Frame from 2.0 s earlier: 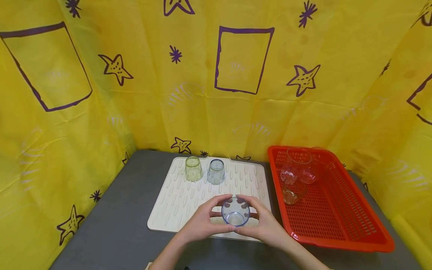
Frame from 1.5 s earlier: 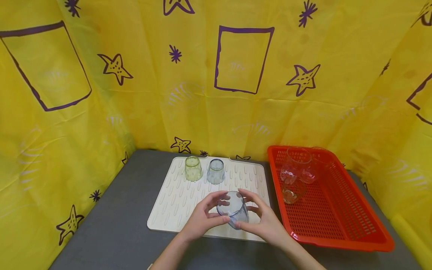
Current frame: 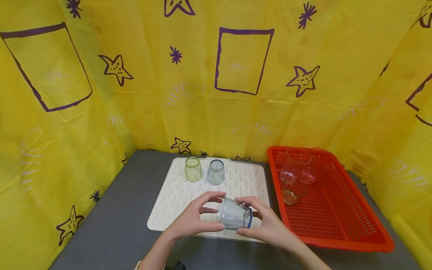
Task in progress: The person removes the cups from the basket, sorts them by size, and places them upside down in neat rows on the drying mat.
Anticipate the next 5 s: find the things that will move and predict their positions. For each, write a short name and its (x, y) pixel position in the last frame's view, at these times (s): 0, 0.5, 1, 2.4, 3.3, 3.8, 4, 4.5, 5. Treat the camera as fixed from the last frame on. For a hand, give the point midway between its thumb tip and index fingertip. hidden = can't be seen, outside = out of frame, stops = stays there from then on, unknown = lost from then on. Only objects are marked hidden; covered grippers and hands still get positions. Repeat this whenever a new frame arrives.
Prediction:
small blue glass: (234, 214) (235, 214) (233, 206) (239, 175) stops
left hand: (222, 211) (222, 212) (219, 205) (161, 200) stops
right hand: (235, 217) (236, 214) (238, 207) (239, 172) (235, 170) (237, 171) (241, 172) (280, 177) (299, 187)

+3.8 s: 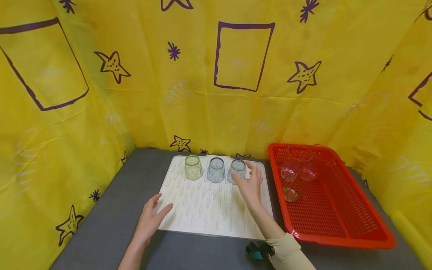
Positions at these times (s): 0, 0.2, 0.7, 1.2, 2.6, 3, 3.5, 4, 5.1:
small green glass: (294, 190) (294, 190) (294, 190) (294, 190) (298, 188) (299, 187) (299, 182) (272, 184) (236, 205)
right hand: (237, 169) (241, 170) (281, 175) (300, 184) (298, 184) (300, 182) (300, 177) (271, 181) (233, 205)

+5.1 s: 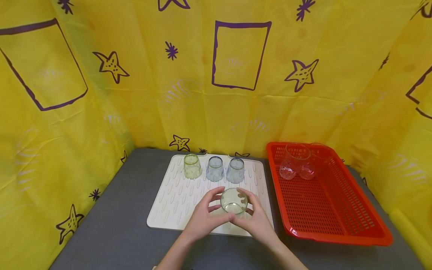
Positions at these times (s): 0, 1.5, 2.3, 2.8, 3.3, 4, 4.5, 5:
small green glass: (234, 202) (231, 198) (229, 197) (228, 202) (228, 201) (249, 184) (255, 177) (255, 172)
left hand: (227, 202) (215, 194) (213, 195) (213, 198) (214, 200) (180, 195) (158, 196) (159, 199)
right hand: (231, 203) (233, 202) (234, 202) (234, 205) (234, 204) (253, 181) (254, 173) (254, 169)

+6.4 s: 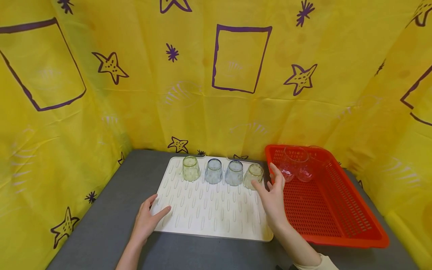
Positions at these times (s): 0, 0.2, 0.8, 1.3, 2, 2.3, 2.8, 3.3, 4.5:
tall pink glass: (311, 164) (311, 164) (311, 164) (311, 164) (311, 164) (311, 164) (318, 166) (324, 163) (282, 175)
left hand: (159, 203) (159, 203) (158, 203) (158, 203) (158, 204) (159, 204) (158, 204) (159, 204) (169, 199)
right hand: (261, 172) (277, 167) (317, 147) (326, 154) (318, 157) (319, 157) (326, 156) (332, 153) (287, 164)

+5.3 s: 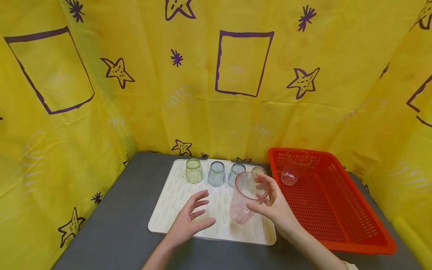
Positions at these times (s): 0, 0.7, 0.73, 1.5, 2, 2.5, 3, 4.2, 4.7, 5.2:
tall pink glass: (248, 197) (230, 214) (230, 215) (220, 210) (219, 200) (222, 201) (224, 210) (218, 210) (213, 206) (198, 195)
left hand: (208, 206) (224, 215) (225, 216) (215, 208) (205, 197) (208, 199) (202, 203) (199, 207) (182, 199) (156, 198)
right hand: (251, 189) (229, 209) (229, 209) (232, 205) (232, 204) (229, 206) (232, 213) (230, 209) (223, 202) (202, 189)

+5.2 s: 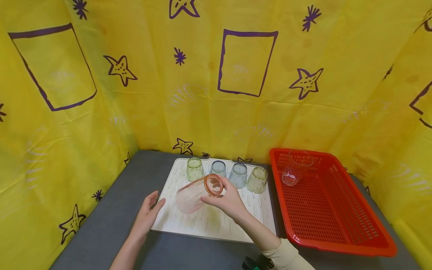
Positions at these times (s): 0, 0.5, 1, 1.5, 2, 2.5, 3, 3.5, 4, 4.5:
tall pink glass: (199, 194) (188, 192) stops
right hand: (203, 188) (184, 186) (179, 188) (178, 187) (203, 178) (250, 163) (296, 150) (303, 157) (301, 159) (304, 157)

